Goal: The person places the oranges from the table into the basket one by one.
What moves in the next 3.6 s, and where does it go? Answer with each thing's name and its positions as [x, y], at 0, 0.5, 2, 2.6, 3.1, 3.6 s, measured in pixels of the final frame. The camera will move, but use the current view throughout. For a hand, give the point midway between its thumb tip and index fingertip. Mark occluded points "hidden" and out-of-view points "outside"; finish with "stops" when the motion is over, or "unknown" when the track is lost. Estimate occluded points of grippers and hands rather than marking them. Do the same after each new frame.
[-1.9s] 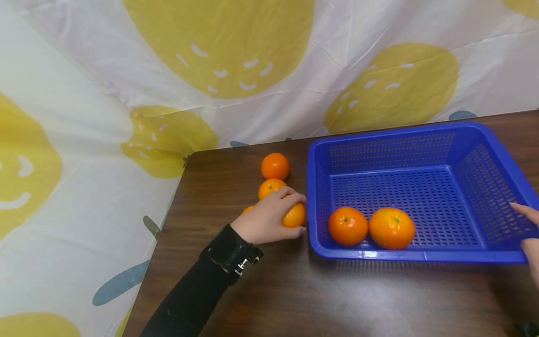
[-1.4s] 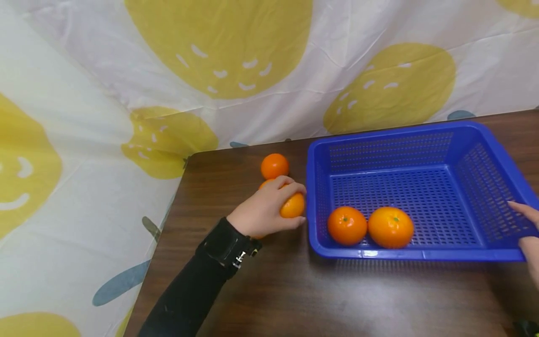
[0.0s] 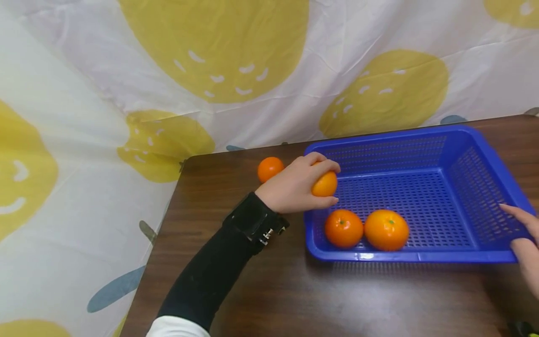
orange: [322, 182] [337, 177] [356, 174] [358, 179] [358, 184] [357, 186]
left hand: [329, 185] [344, 182] [361, 180] [363, 185] [364, 189] [362, 190]

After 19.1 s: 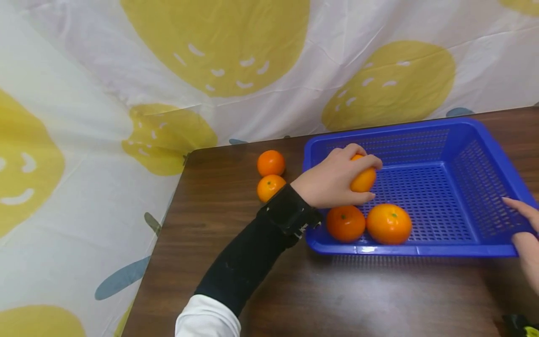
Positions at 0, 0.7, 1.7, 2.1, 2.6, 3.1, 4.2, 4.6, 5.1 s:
orange: [360, 174] [373, 174] [383, 178] [384, 178] [383, 180] [384, 184] [383, 189] stops
left hand: [365, 182] [376, 183] [387, 187] [388, 188] [387, 188] [388, 190] [388, 191] [389, 189] [392, 188]

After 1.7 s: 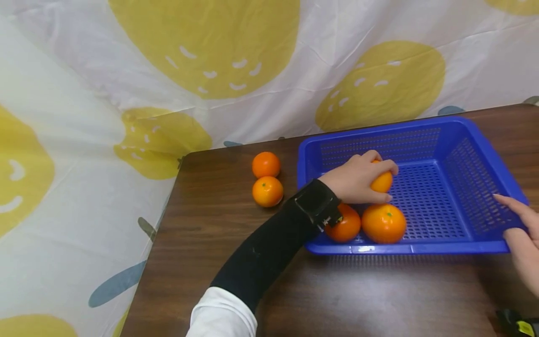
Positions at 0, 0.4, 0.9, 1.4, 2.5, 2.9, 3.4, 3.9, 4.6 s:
orange: [377, 177] [378, 177] [377, 180] [378, 183] [377, 188] stops

